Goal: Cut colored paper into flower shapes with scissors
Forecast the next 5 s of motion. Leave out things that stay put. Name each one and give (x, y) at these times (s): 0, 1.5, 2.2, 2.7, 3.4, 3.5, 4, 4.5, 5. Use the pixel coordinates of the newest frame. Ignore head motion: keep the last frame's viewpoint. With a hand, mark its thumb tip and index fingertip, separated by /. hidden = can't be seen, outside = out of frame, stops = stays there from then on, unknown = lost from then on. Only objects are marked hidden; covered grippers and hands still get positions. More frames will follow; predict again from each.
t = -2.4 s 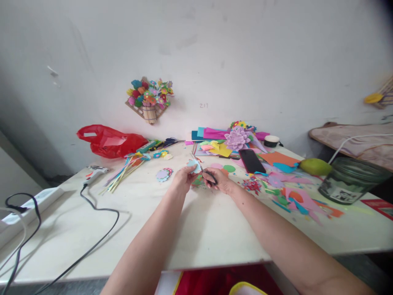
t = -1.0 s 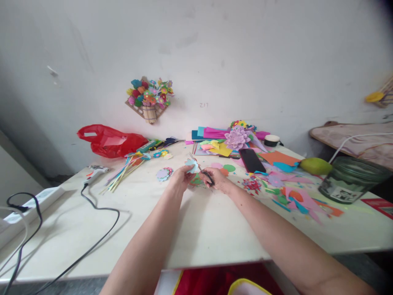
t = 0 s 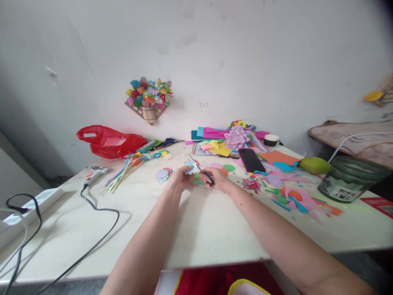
left hand: (192, 168)/(191, 165) (191, 174)/(191, 168) stops

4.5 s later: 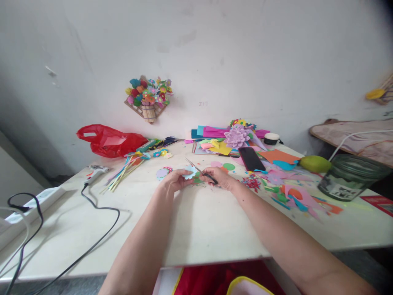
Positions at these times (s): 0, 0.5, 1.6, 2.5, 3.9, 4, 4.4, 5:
right hand: (199, 179)/(202, 179) (200, 174)/(204, 175) (209, 179)/(208, 179) (209, 178)/(207, 180) (207, 179)/(207, 175) (207, 181)/(207, 178) (203, 170)/(202, 173) (202, 172)/(201, 173)

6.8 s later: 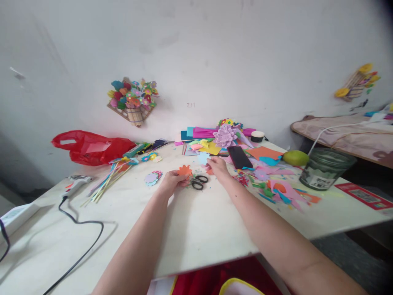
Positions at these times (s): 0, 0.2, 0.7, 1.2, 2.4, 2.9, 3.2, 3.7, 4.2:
light blue paper flower: (203, 158) (208, 160) (208, 166) (209, 163) hidden hidden hidden hidden hidden
left hand: (190, 175)/(188, 176) (189, 174)/(186, 176) (186, 171)/(183, 175) (184, 171)/(183, 173) (186, 172)/(186, 176) (178, 162)/(186, 174) (191, 175)/(189, 176) (184, 169)/(183, 172) (182, 168)/(181, 169)
right hand: (207, 160)/(207, 164) (213, 161)/(213, 165) (212, 166)/(212, 169) (213, 164)/(212, 167) (193, 167)/(193, 172) (195, 168)/(199, 174) (194, 170)/(198, 177) (197, 182)/(197, 178) (199, 183)/(195, 178)

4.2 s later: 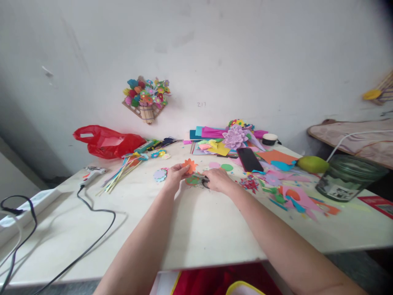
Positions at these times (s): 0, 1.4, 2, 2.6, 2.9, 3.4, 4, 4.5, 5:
black-handled scissors: (202, 179) (199, 171) stops
right hand: (207, 183)/(202, 177) (195, 174)/(198, 177) (194, 174)/(198, 178) (195, 173)/(199, 178) (195, 174)/(198, 177) (195, 174)/(199, 178) (196, 177)/(197, 178) stops

